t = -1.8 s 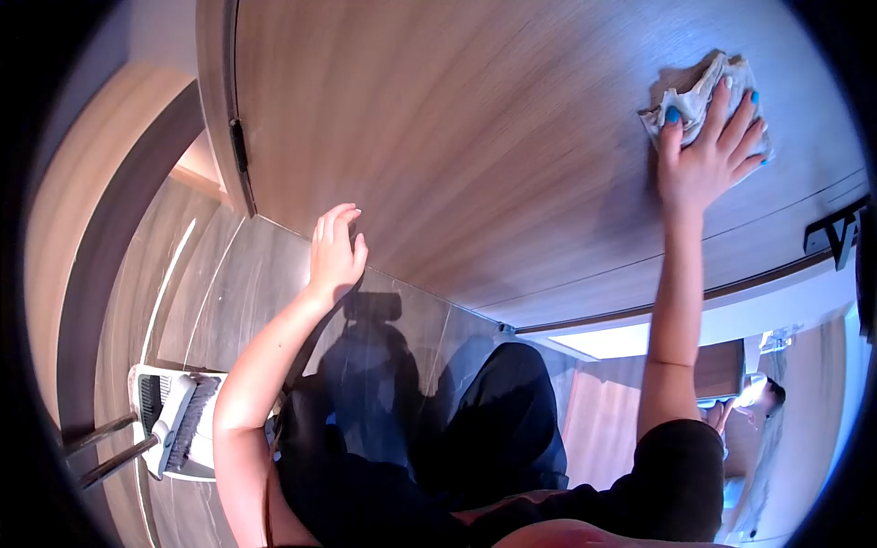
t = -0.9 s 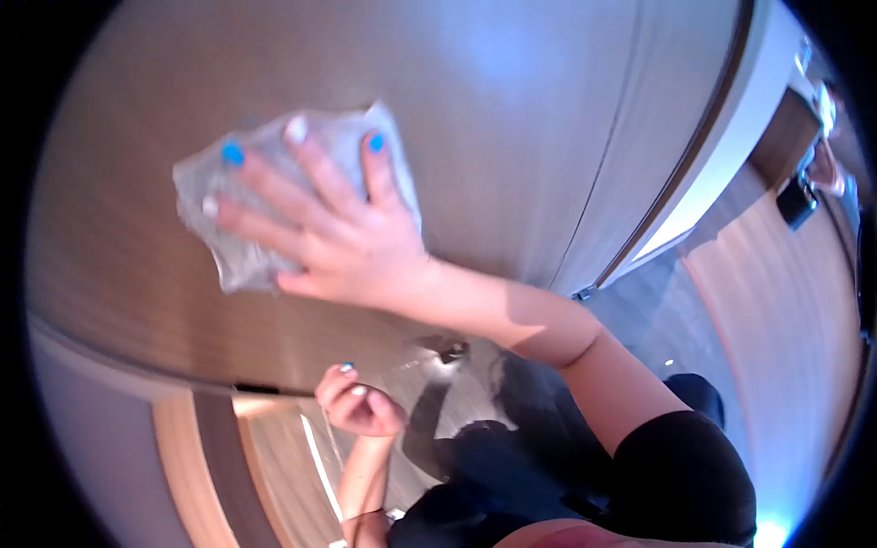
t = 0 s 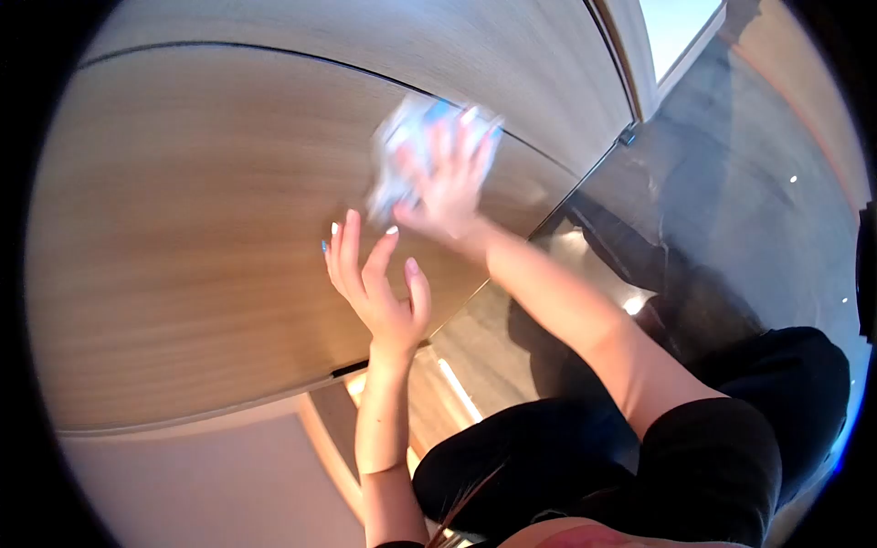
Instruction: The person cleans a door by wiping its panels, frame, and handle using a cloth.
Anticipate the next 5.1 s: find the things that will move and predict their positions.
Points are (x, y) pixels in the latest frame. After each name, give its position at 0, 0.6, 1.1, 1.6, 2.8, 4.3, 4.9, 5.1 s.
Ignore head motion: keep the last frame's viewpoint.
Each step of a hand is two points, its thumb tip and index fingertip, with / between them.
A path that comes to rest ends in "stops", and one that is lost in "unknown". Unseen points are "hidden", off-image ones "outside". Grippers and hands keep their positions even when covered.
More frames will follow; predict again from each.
light gray cleaning cloth: (428, 153) (424, 57) (600, 108) (566, 101) (555, 164) (478, 216) (259, 251) (290, 253)
left hand: (400, 262)/(389, 233) (510, 301)/(496, 267) (554, 281)/(543, 246) (528, 304)/(515, 270) (547, 325)/(515, 293) (579, 409)/(564, 376) (355, 307)/(315, 308) (387, 309)/(353, 308)
right hand: (387, 201)/(387, 148) (401, 122)/(377, 50) (591, 106)/(624, 95) (546, 106)/(588, 85) (545, 164)/(573, 155) (483, 209)/(512, 200) (280, 246)/(228, 256) (325, 275)/(282, 260)

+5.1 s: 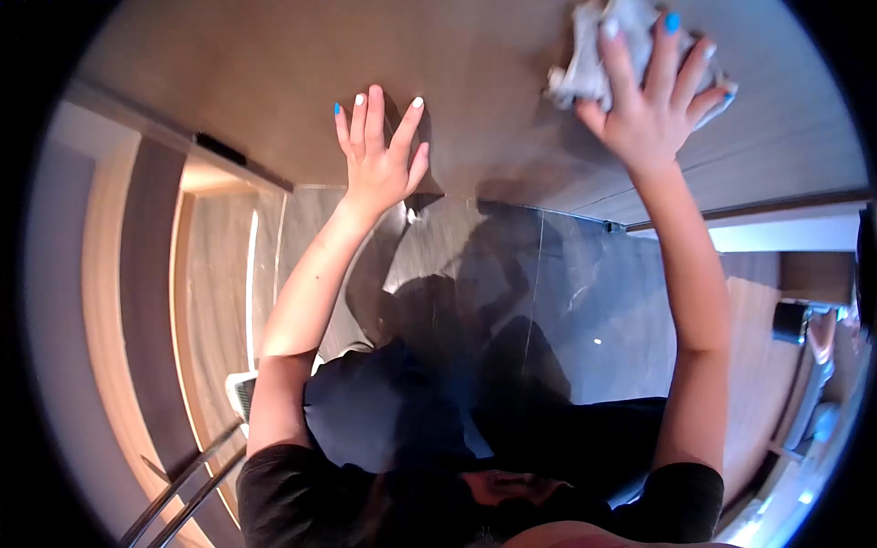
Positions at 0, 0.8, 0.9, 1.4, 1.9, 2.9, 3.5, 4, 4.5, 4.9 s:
light gray cleaning cloth: (633, 58) (444, 161) (387, 106) (276, 143) (290, 177) (408, 189) (336, 175) (589, 205) (802, 143) hidden
left hand: (423, 144)/(420, 104) (388, 213)/(370, 187) (385, 210)/(365, 185) (355, 204)/(334, 190) (334, 228)/(323, 217) (339, 244)/(332, 237) (349, 247)/(343, 239) (387, 248)/(385, 239) (402, 224)/(414, 201) unknown
right hand: (571, 86)/(596, 27) (454, 170)/(410, 164) (406, 120)/(345, 116) (293, 165)/(254, 157) (300, 190)/(278, 190) (420, 197)/(393, 194) (354, 190)/(320, 183) (590, 213)/(563, 207) (764, 128)/(812, 132) unknown

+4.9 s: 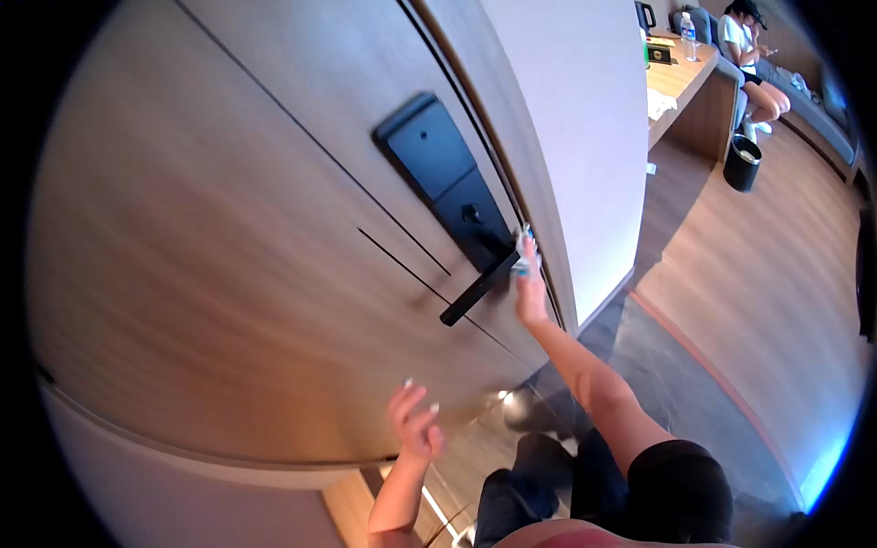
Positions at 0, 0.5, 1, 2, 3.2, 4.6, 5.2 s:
light gray cleaning cloth: (525, 253) (714, 118) outside hidden hidden hidden (467, 1)
left hand: (437, 424)/(433, 408) (669, 130)/(628, 125) outside unknown
right hand: (524, 269)/(528, 243) (738, 85)/(668, 67) outside unknown

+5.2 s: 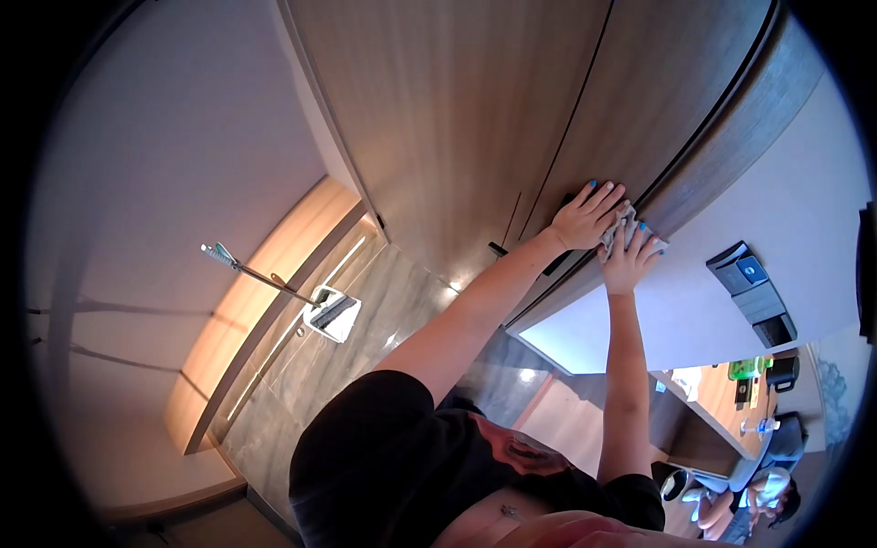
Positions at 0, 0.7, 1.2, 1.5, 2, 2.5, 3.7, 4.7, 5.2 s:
light gray cleaning cloth: (629, 233) (599, 263) (582, 279) (574, 287) (570, 285) (556, 295) (541, 304) (515, 331) (515, 335)
left hand: (608, 223)/(616, 202) (596, 234)/(616, 223) (571, 266)/(579, 255) (555, 287)/(562, 281) (537, 289)/(543, 280) (526, 300)/(535, 294) (508, 309)/(519, 308) (503, 303)/(511, 302) (502, 302)/(513, 302)
right hand: (601, 238)/(620, 218) (718, 126)/(750, 91) (610, 237)/(625, 232) (556, 284)/(565, 279) (570, 280)/(580, 278) (544, 295)/(554, 291) (543, 297)/(554, 296) (519, 335)/(510, 328) (516, 338)/(510, 331)

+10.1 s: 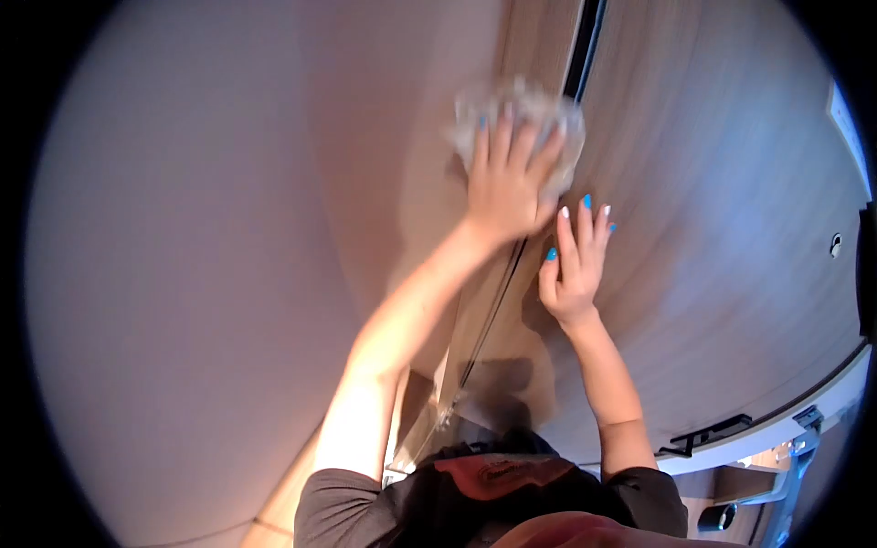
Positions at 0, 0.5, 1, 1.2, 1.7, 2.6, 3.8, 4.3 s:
light gray cleaning cloth: (517, 134) (516, 114) (470, 316) (473, 295) (483, 290) (454, 357) (445, 403) (457, 437)
left hand: (554, 190)/(559, 128) (528, 136)/(502, 64) (501, 339)/(490, 311) (524, 314)/(496, 285) (464, 309)/(451, 307) (446, 416)/(447, 413) (452, 432)/(452, 432) (449, 462)/(449, 460)
right hand: (557, 253)/(564, 212) (522, 287)/(524, 253) (514, 298)/(502, 272) (500, 327)/(480, 305) (448, 315)/(439, 303) (463, 370)/(442, 368) (456, 411)/(443, 410) (448, 433)/(452, 441)

